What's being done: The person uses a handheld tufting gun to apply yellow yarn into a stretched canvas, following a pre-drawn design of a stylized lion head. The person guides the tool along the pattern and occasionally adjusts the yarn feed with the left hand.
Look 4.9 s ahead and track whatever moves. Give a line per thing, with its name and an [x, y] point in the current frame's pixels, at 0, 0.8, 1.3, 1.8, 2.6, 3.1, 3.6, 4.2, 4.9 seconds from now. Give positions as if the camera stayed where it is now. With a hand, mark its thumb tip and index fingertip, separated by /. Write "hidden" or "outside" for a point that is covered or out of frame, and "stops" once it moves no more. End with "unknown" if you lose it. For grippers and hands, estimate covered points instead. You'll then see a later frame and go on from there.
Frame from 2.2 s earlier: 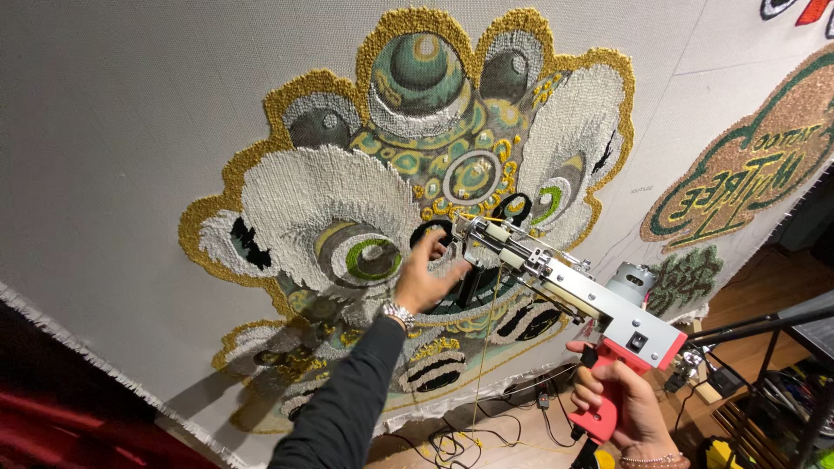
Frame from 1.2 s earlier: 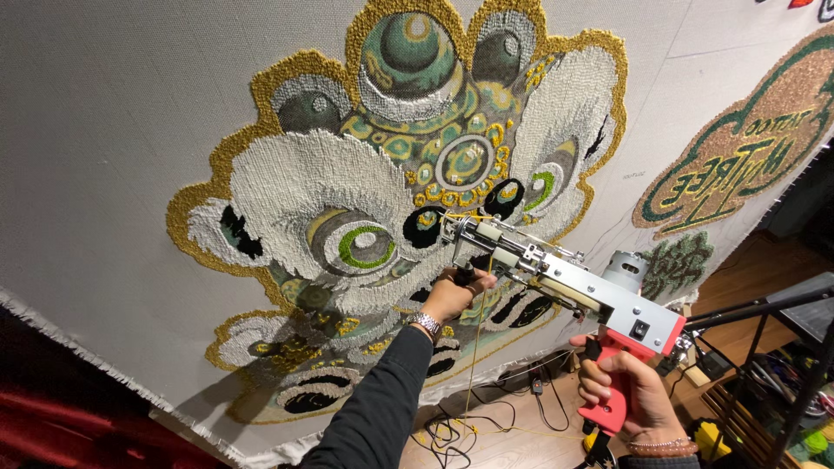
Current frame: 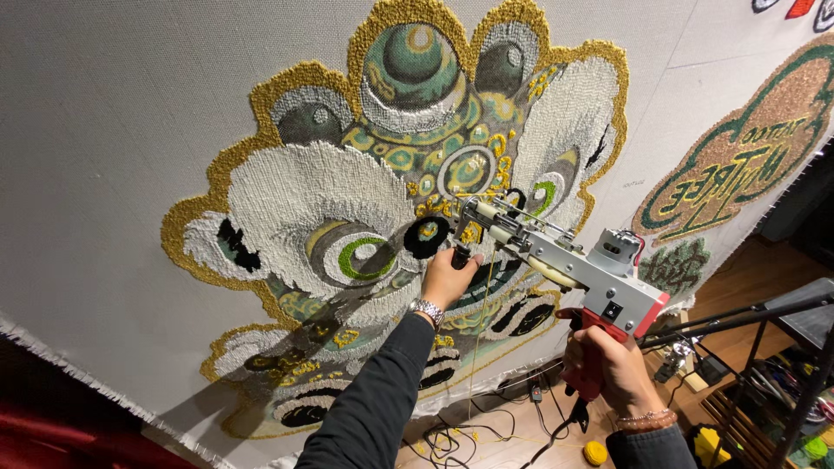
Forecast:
silver and red tufting gun threaded with yellow yarn: [579, 271] [587, 293] [588, 307] [592, 309] [598, 310] [606, 314] [606, 279] [597, 256] [593, 253]
left hand: [480, 257]/[466, 268] [483, 263]/[473, 276] [485, 278]/[473, 294] [489, 282]/[478, 294] [508, 285]/[491, 255] [509, 287]/[504, 275] [501, 271]/[507, 270] [507, 249]/[502, 251] [507, 246]/[505, 247]
right hand: [586, 330]/[579, 336] [616, 338]/[586, 337] [595, 348]/[577, 358] [601, 352]/[578, 361] [611, 353]/[588, 362] [628, 357]/[603, 369] [614, 326]/[612, 332] [602, 304]/[607, 306] [596, 301]/[605, 302]

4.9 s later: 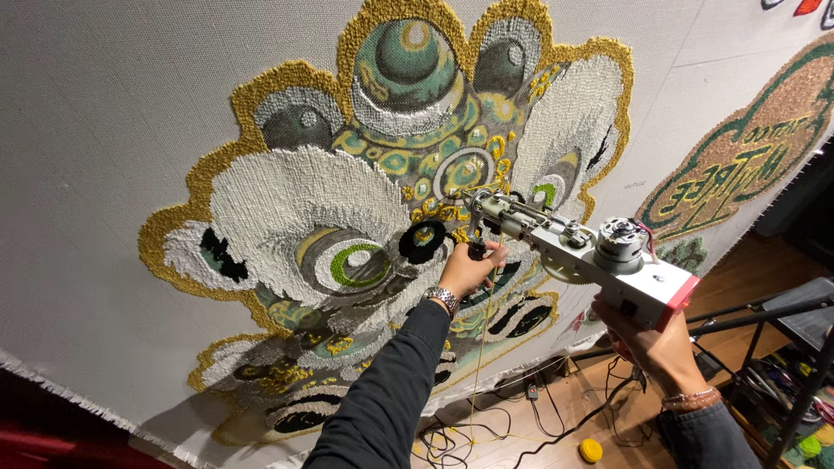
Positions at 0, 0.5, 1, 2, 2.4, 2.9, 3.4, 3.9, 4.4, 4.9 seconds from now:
silver and red tufting gun threaded with yellow yarn: [593, 258] [556, 244] [546, 233] [542, 231] [542, 234] [605, 233] [633, 240] [611, 240] [598, 233] [546, 213]
left hand: [505, 251]/[502, 250] [478, 229]/[461, 248] [468, 220]/[449, 235] [466, 217]/[447, 233] [466, 217]/[448, 232] [510, 236]/[513, 234] [523, 245]/[524, 249] [516, 252]/[510, 258] [507, 247]/[501, 254] [464, 214]/[445, 230]
right hand: [597, 309]/[606, 310] [571, 288]/[585, 269] [581, 270]/[586, 249] [579, 273]/[588, 260] [572, 281]/[584, 266] [627, 288]/[615, 265] [654, 299]/[644, 278] [637, 294]/[619, 269] [622, 283]/[608, 260] [582, 249]/[597, 234]

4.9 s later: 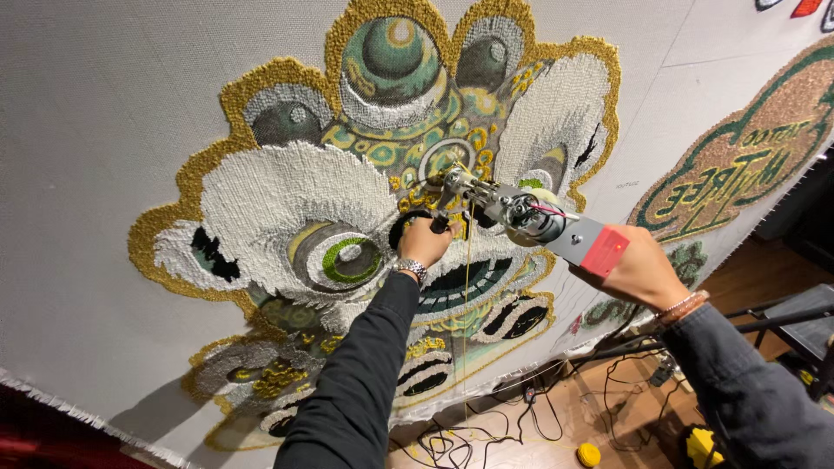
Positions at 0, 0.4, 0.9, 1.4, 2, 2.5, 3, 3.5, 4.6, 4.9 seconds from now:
silver and red tufting gun threaded with yellow yarn: [541, 225] [537, 223] [542, 225] [546, 225] [620, 250] [605, 266] [620, 281] [622, 282] [604, 273] [601, 269]
left hand: [460, 225]/[442, 242] [443, 225]/[435, 226] [444, 221]/[434, 226] [452, 224]/[438, 237] [513, 249]/[519, 251] [505, 268]/[508, 266] [452, 202]/[443, 203] [457, 206]/[454, 214] [510, 265]/[507, 272] [508, 266]/[505, 271]
right hand: [577, 261]/[592, 246] [569, 263]/[586, 251] [568, 266]/[579, 252] [569, 270]/[572, 244] [644, 310]/[632, 282] [625, 318]/[611, 305] [634, 343]/[628, 330] [634, 345]/[624, 334] [620, 329]/[613, 332] [615, 322]/[608, 325]

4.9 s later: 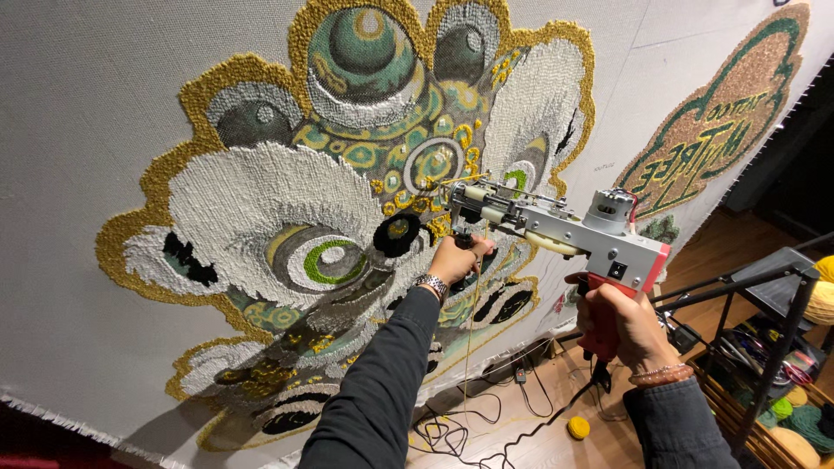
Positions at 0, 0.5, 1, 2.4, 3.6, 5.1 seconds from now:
silver and red tufting gun threaded with yellow yarn: [581, 240] [580, 236] [548, 210] [526, 215] [580, 236] [516, 217]
left hand: [491, 243]/[488, 248] [490, 242]/[488, 248] [470, 228]/[462, 234] [449, 216]/[437, 222] [486, 243]/[492, 243] [453, 208]/[454, 208]
right hand: [595, 290]/[589, 293] [596, 284]/[590, 288] [565, 255]/[559, 244] [549, 264]/[556, 238] [599, 291]/[588, 289] [534, 265]/[544, 221]

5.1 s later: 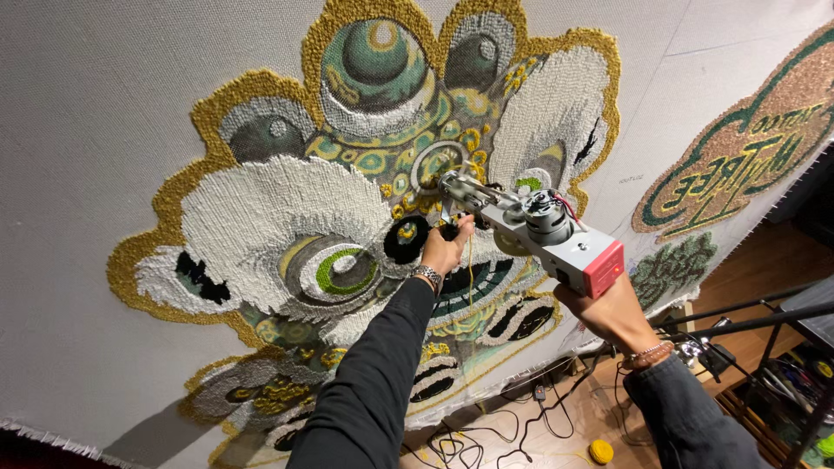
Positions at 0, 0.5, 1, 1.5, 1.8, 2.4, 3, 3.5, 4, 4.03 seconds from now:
silver and red tufting gun threaded with yellow yarn: [537, 237] [541, 235] [575, 248] [603, 271] [605, 271] [595, 266] [581, 254] [533, 235] [540, 238] [540, 238]
left hand: [471, 225]/[471, 225] [470, 221]/[470, 214] [493, 247]/[486, 229] [505, 251]/[509, 252] [506, 257]/[508, 258] [495, 266]/[495, 274] [490, 253]/[487, 260] [461, 227]/[450, 248] [461, 224]/[448, 242] [461, 223]/[448, 242]
right hand: [557, 290]/[567, 244] [560, 290]/[565, 253] [598, 304]/[593, 297] [624, 337]/[599, 319] [623, 334]/[594, 312] [616, 323]/[609, 327] [598, 307]/[586, 309] [539, 290]/[539, 283] stops

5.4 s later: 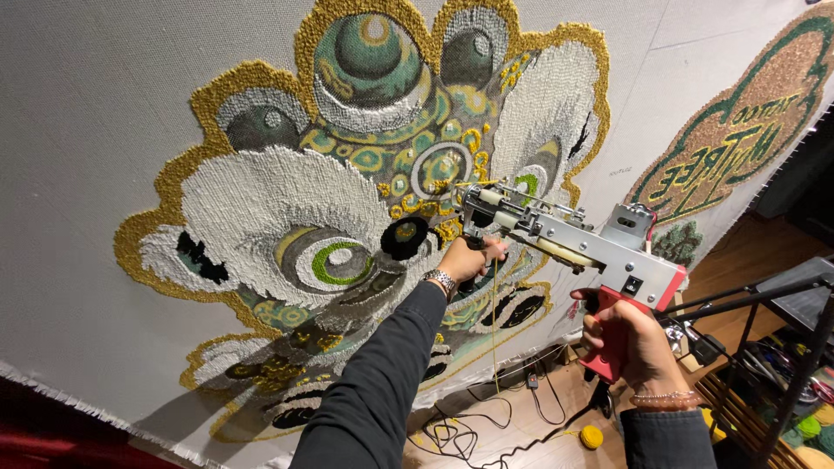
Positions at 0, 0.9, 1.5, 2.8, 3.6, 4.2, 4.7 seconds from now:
silver and red tufting gun threaded with yellow yarn: [593, 251] [588, 246] [584, 241] [537, 225] [604, 250] [587, 252] [586, 250]
left hand: [504, 246]/[503, 250] [502, 244]/[500, 251] [501, 240]/[495, 245] [460, 205]/[449, 221] [516, 239]/[514, 237] [489, 247]/[493, 252] [487, 247]/[489, 255]
right hand: [608, 308]/[585, 304] [602, 302]/[581, 298] [599, 298]/[593, 304] [539, 274]/[535, 273] [621, 308]/[600, 302] [593, 312]/[565, 297] [590, 310]/[562, 295]

